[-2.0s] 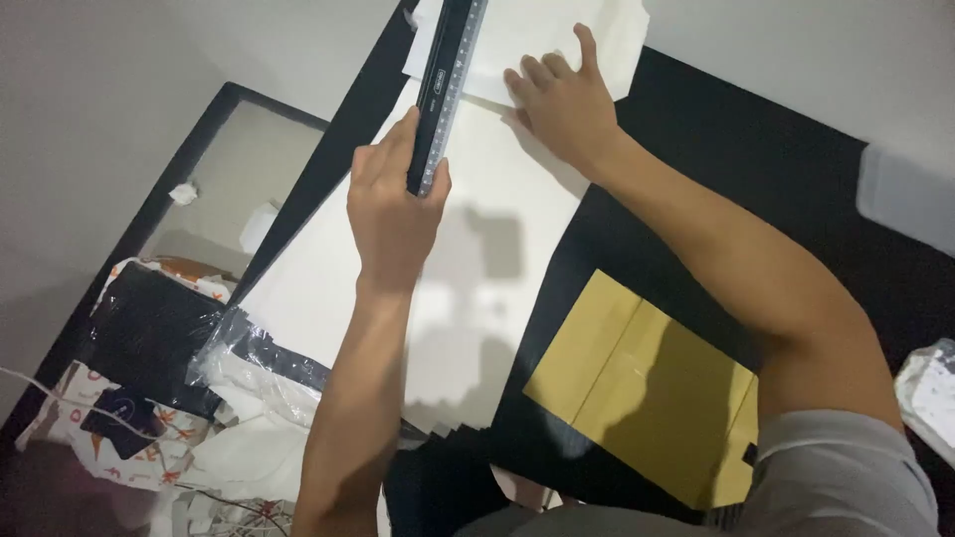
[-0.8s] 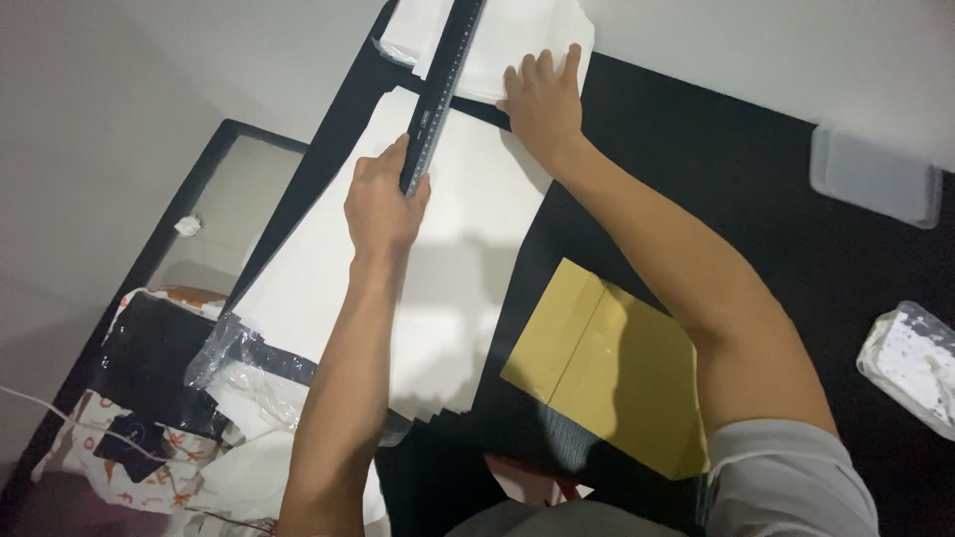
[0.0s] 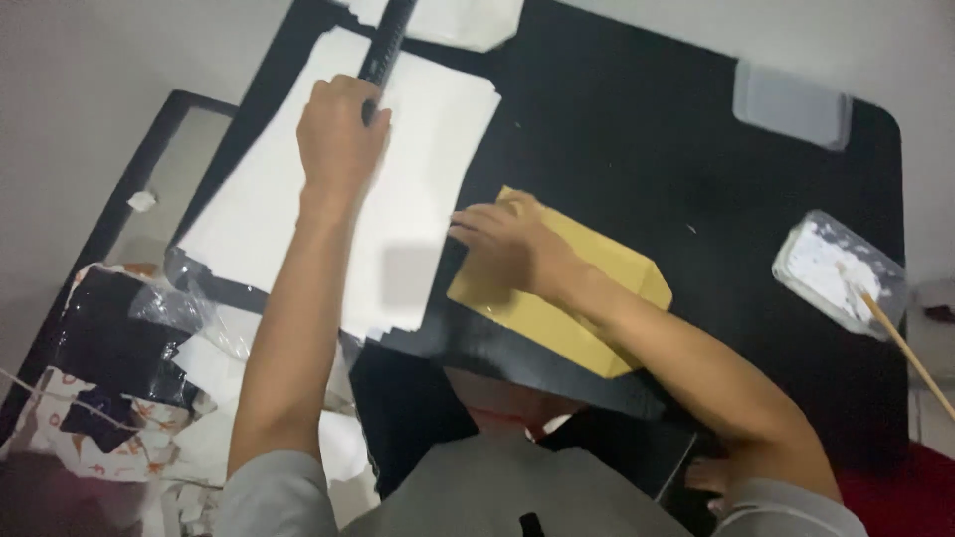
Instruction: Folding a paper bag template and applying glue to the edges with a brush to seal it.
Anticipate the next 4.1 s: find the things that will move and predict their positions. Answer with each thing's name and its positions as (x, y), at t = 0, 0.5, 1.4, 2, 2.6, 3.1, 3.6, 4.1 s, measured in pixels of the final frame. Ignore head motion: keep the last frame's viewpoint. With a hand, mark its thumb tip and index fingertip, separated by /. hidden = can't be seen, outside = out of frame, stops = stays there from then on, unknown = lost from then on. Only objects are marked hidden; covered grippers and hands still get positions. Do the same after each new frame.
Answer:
black ruler: (391, 30) (437, 71) (420, 88) (413, 93) (417, 93) (410, 102) stops
white paper sheet: (380, 194) (380, 194) (455, 160) (444, 169) (448, 161) (435, 167) (433, 170) (441, 174)
left hand: (379, 117)/(374, 97) (390, 158)/(400, 131) (382, 153)/(386, 136) stops
right hand: (480, 253)/(455, 225) (478, 226)/(463, 218) (443, 244)/(438, 224) (444, 228)/(443, 227) (440, 219)/(437, 202) (418, 250)/(419, 249) (422, 254)/(420, 254) (444, 265)/(441, 264)

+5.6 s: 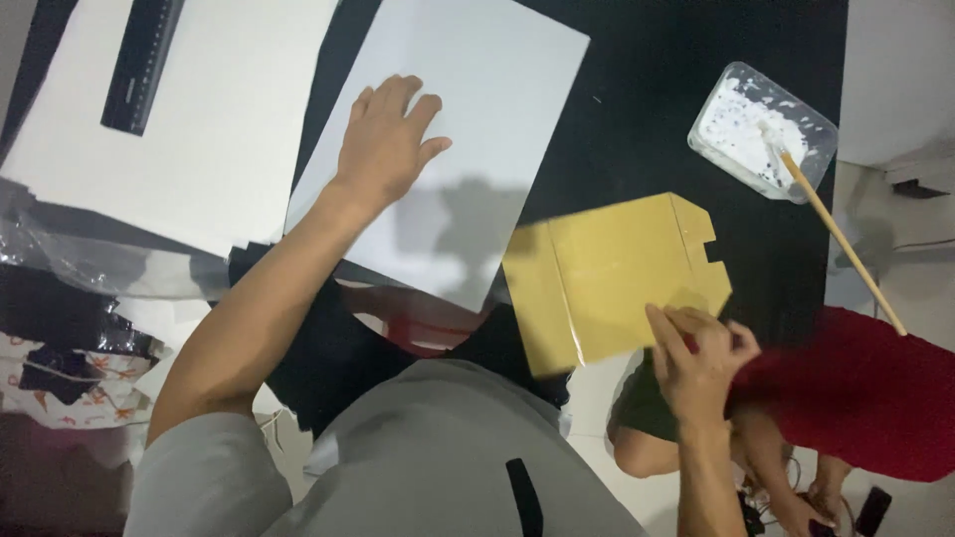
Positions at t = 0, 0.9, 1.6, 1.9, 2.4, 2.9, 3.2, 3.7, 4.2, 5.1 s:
yellow cardboard template: (615, 280) (614, 86) (521, 138) (532, 143) (526, 149) (527, 142) (532, 116) (530, 106) (529, 99) (524, 95)
white paper sheet: (448, 149) (502, 175) (432, 170) stops
left hand: (442, 140)/(432, 106) (460, 212)/(482, 171) (449, 183)/(456, 161) (458, 139)/(455, 127) (451, 115)/(471, 91) (458, 116)/(460, 104) (459, 104)/(461, 81) (454, 106)/(459, 79) (454, 104)/(457, 76) (452, 108)/(450, 87)
right hand: (660, 342)/(652, 308) (671, 165)/(668, 132) (539, 155)/(543, 120) (589, 129)/(603, 102) (593, 133)/(601, 107) (608, 131)/(607, 135) (599, 133)/(605, 106) (604, 128)/(600, 120) (597, 124)/(600, 137) (593, 134)/(592, 118)

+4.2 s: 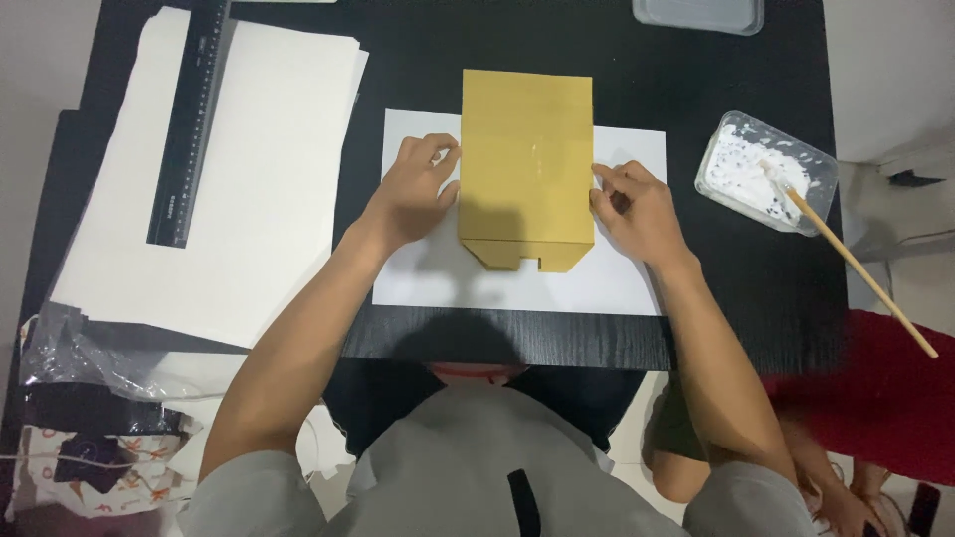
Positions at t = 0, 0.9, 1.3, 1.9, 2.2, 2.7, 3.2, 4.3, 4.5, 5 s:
left hand: (456, 181)/(457, 154) (455, 184)/(451, 164) (452, 182)/(451, 158) (455, 182)/(453, 164) (452, 183)/(455, 159) (452, 182)/(454, 157) (451, 181)/(456, 157) (451, 181)/(454, 153) (451, 182)/(454, 155) (427, 170)/(414, 126)
right hand: (593, 187)/(598, 196) (591, 194)/(588, 179) stops

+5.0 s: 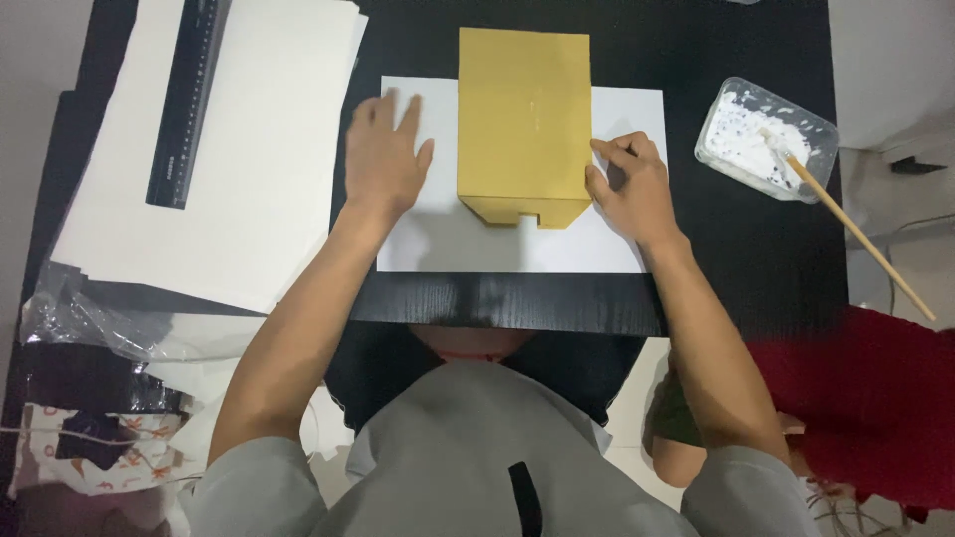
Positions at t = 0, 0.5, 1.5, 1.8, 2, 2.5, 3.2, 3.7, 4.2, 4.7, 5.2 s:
white paper sheet: (442, 216) (440, 216) (434, 204) (485, 216) (504, 219) (511, 193) (510, 191) (513, 193) (519, 196) (518, 198) (521, 186)
left hand: (427, 143)/(413, 97) (418, 144)/(407, 94) (407, 124)/(398, 129) (497, 114)/(489, 104) (515, 128)/(511, 130) (505, 154)/(513, 137) (508, 155)/(517, 127) (519, 156)/(521, 123) stops
right hand: (593, 172)/(595, 147) (590, 171)/(594, 146) (588, 171)/(590, 145) (587, 172)/(588, 145) (588, 174)/(590, 147) (588, 168)/(591, 148) (581, 177)/(590, 150) (575, 176)/(590, 147) (612, 158)/(656, 122) (648, 163)/(665, 143) (541, 169)/(540, 171)

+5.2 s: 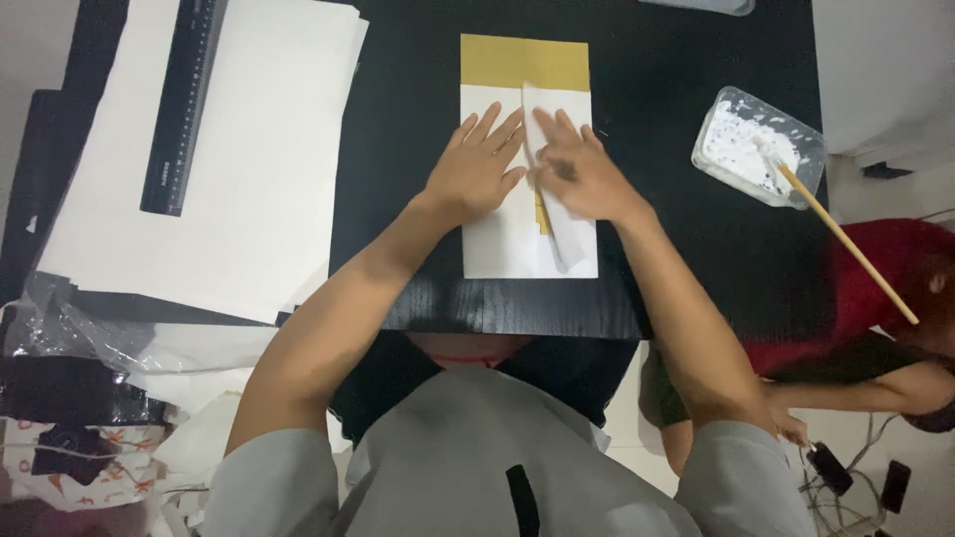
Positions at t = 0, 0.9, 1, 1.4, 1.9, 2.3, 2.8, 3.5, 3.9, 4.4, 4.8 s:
yellow cardboard template: (524, 64) (524, 64) (524, 64) (524, 64) (524, 64) (524, 64) (524, 64) (526, 130) stops
white paper sheet: (522, 194) (524, 198) (525, 198) (523, 198) (525, 190) (532, 181) (507, 174) (521, 245) stops
left hand: (520, 169)/(521, 127) (510, 168)/(516, 125) (510, 170)/(517, 124) (510, 167)/(517, 124) (511, 168)/(517, 124) (537, 252)/(538, 166) (470, 250)/(525, 213) (466, 217)/(470, 178) stops
right hand: (541, 177)/(540, 179) (527, 163)/(528, 115) (526, 164)/(524, 117) (523, 165)/(524, 111) (533, 159)/(545, 106) (545, 272)/(571, 162) (611, 252)/(660, 200) (567, 230)/(585, 191) (564, 231)/(578, 197) stops

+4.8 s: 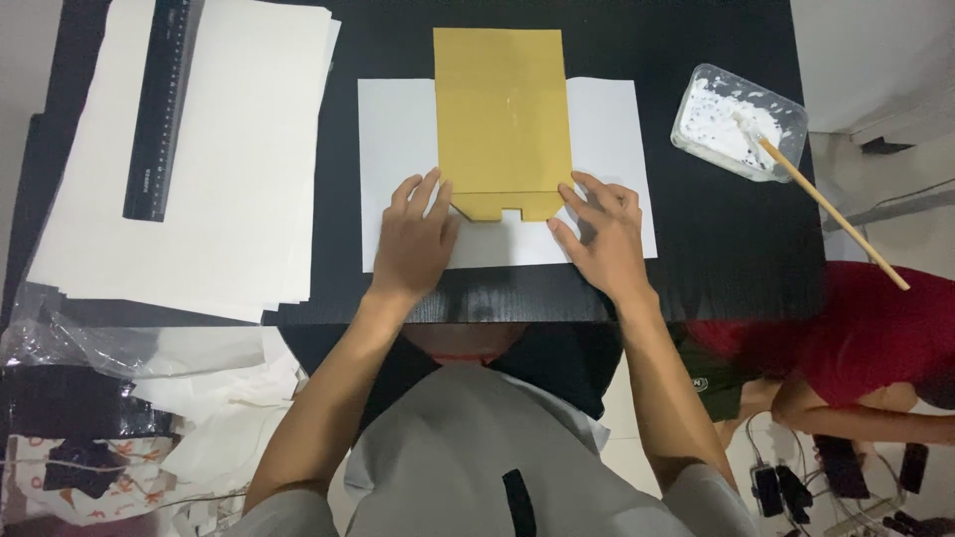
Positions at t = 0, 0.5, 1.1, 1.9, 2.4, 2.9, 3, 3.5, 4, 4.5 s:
yellow cardboard template: (501, 122) (503, 122) (508, 119) (530, 115) stops
white paper sheet: (506, 240) (506, 240) (506, 240) (506, 240) (505, 239) (502, 237) (501, 238) (507, 240) (492, 194) (496, 213)
left hand: (452, 217)/(450, 181) (453, 215)/(449, 181) (453, 215)/(449, 183) (445, 210)/(416, 162) (428, 196)/(416, 145) (385, 141)/(324, 99) (386, 139)/(350, 110) (482, 139)/(494, 95) (489, 149)/(494, 139) (492, 193)/(512, 166)
right hand: (547, 221)/(559, 188) (548, 222)/(560, 189) (548, 223)/(560, 189) (548, 222)/(564, 177) (537, 230)/(545, 194) (541, 232)/(548, 192) (542, 233)/(547, 192) (540, 235)/(547, 195) stops

